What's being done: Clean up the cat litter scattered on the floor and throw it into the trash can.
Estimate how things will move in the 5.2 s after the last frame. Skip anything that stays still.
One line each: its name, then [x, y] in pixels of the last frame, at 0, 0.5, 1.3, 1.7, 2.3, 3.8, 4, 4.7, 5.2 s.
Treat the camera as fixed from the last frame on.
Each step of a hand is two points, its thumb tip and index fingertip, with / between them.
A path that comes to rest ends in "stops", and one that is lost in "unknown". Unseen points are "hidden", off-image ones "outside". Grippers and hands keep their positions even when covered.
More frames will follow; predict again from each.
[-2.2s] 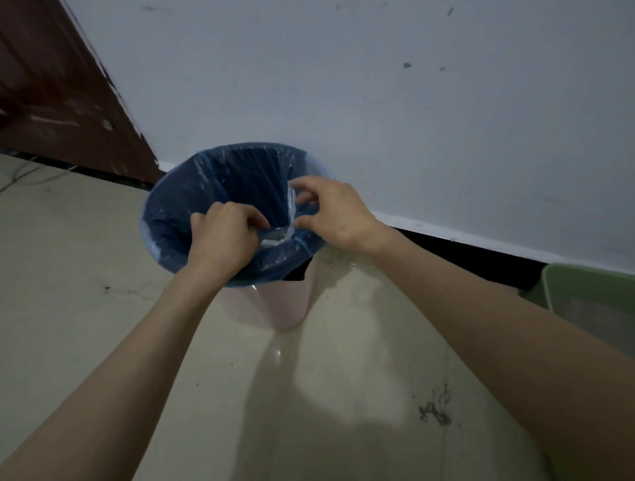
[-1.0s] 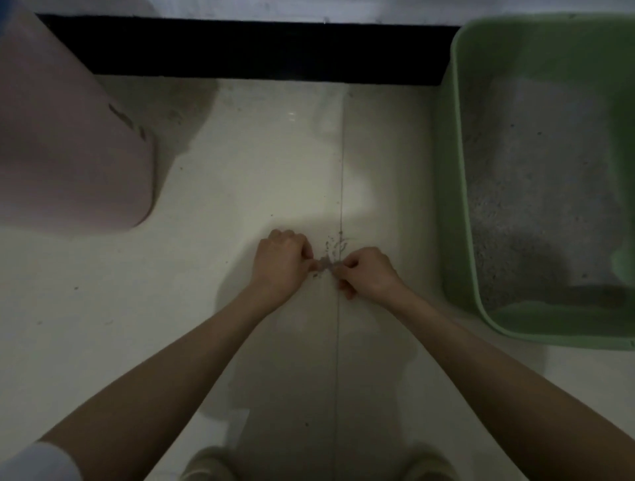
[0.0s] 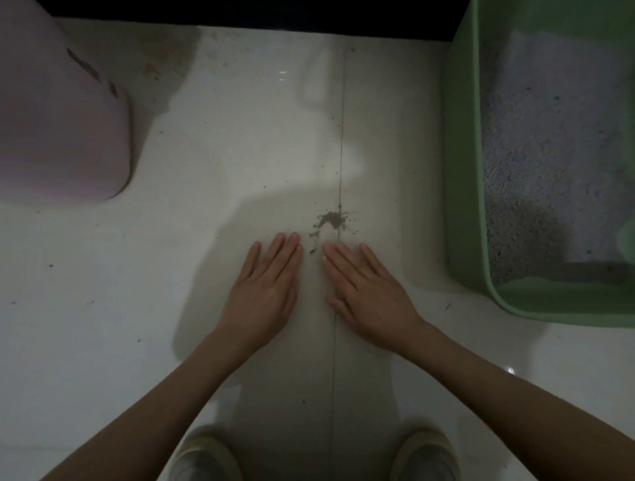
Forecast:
left hand: [293, 278]/[293, 248] [288, 290]/[286, 256] [311, 249]/[315, 220] [311, 231]/[304, 207] [310, 227]/[306, 209] [285, 210]/[276, 213] [287, 230]/[283, 223] [327, 217]/[321, 214] [302, 205]/[305, 205]
right hand: [328, 291]/[328, 254] [328, 308]/[324, 266] [337, 257]/[340, 223] [358, 232]/[359, 213] [334, 206]/[332, 201] [352, 227]/[346, 228] [344, 213]/[349, 218] [341, 213]/[341, 219] [367, 210]/[360, 213]

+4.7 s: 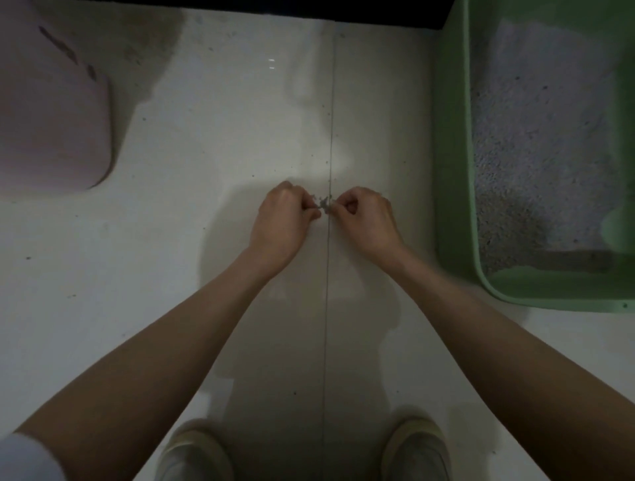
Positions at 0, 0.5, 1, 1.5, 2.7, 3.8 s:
left hand: [318, 207]/[311, 204] [291, 194]/[294, 194] [310, 209]/[302, 204] [292, 190]/[297, 202] [291, 191]/[297, 201] [314, 200]/[310, 198]
right hand: [331, 203]/[332, 209] [357, 199]/[350, 201] [324, 207]/[330, 202] [342, 198]/[341, 201] [343, 196]/[339, 202] [328, 202]/[330, 204]

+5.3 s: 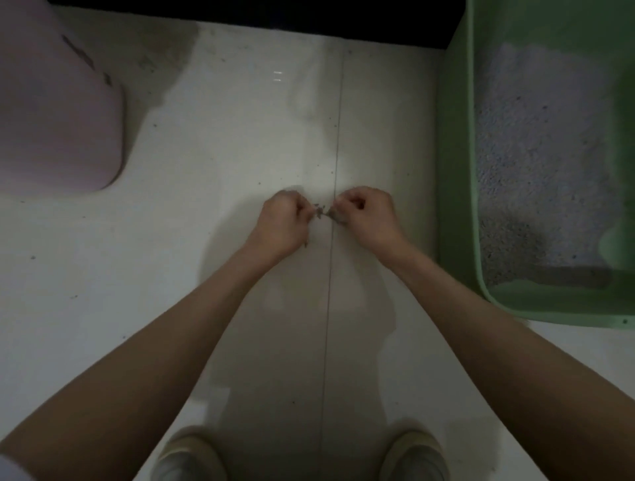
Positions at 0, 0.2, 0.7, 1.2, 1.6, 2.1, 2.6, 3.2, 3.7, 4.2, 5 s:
small pile of grey cat litter: [321, 211] [324, 216] [324, 216] [324, 216] [324, 216] [324, 216] [325, 208] [327, 199] [330, 196] [330, 193] [327, 192]
left hand: [309, 203]/[308, 208] [296, 202]/[296, 206] outside unknown
right hand: [337, 198]/[332, 204] [351, 196]/[352, 197] outside unknown

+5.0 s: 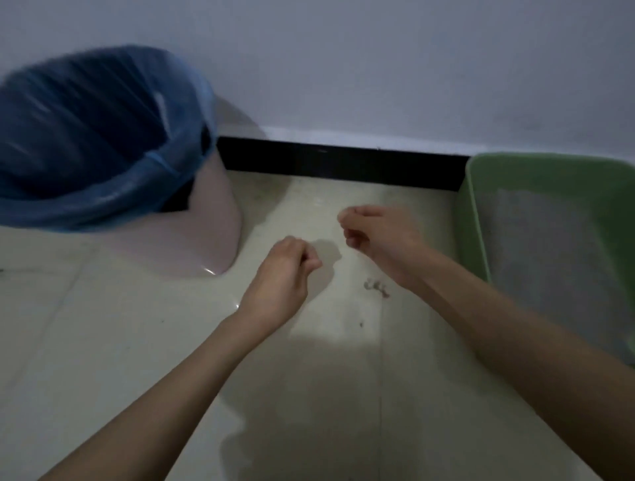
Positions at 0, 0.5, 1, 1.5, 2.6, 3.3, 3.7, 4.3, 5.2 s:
small pile of grey cat litter: [377, 288] [377, 288] [377, 288] [377, 288] [377, 288] [377, 288] [377, 288] [369, 275] [367, 276]
left hand: [314, 257]/[313, 264] [89, 158]/[81, 125] [89, 135]/[98, 136] [317, 239]/[326, 219] [376, 288]/[357, 273] [375, 270]/[365, 276] [338, 263]/[328, 277] [308, 272]/[303, 284] [309, 271]/[303, 284]
right hand: [336, 218]/[337, 222] [125, 129]/[124, 127] [127, 130]/[128, 123] [360, 218]/[358, 244] [400, 310]/[409, 290] [400, 303]/[411, 279] [398, 302]/[409, 278] [363, 289]/[373, 272] [368, 275]/[370, 271]

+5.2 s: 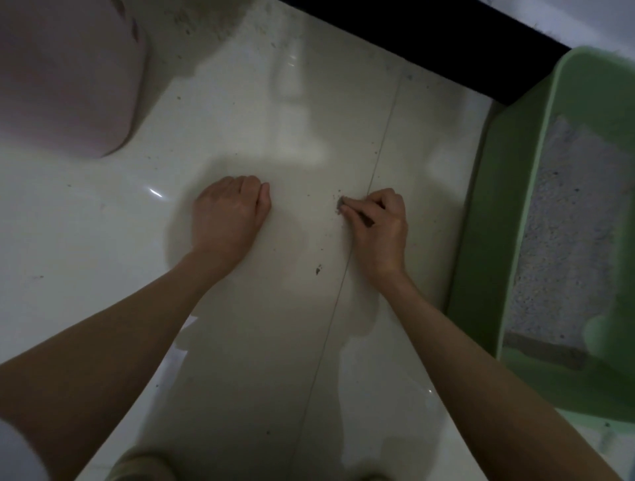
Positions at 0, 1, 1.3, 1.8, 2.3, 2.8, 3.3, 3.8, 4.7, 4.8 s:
left hand: [258, 181]/[246, 198] [255, 180]/[246, 198] [258, 181]/[249, 198] [265, 157]/[249, 188] unknown
right hand: [343, 204]/[346, 197] [336, 199]/[339, 198] [342, 193]/[346, 203] [351, 159]/[344, 164] unknown

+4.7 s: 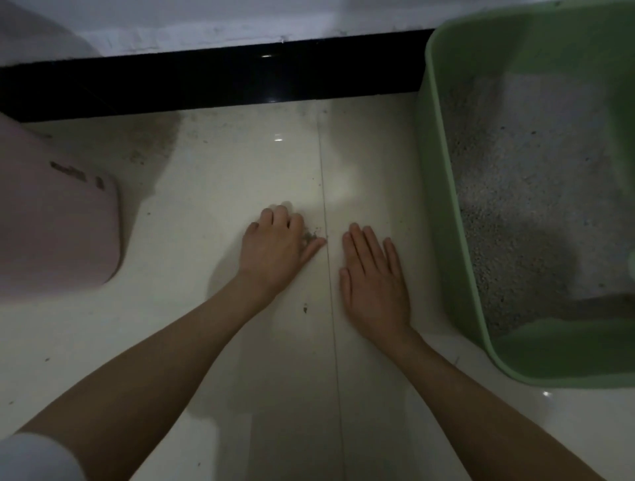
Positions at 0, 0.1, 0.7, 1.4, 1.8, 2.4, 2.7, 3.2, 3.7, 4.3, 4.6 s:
left hand: [320, 237]/[287, 237] [314, 231]/[290, 239] [294, 209]/[287, 232] outside outside [228, 228]/[229, 210] [271, 218]/[271, 195] [269, 206]/[294, 187] [240, 199]/[281, 181] unknown
right hand: [345, 267]/[352, 236] [345, 266]/[352, 235] [345, 261]/[347, 230] [239, 217]/[227, 215] [239, 213]/[220, 224] [349, 187]/[331, 185] [321, 197]/[332, 179] [350, 213]/[327, 196] [352, 214]/[314, 190] unknown

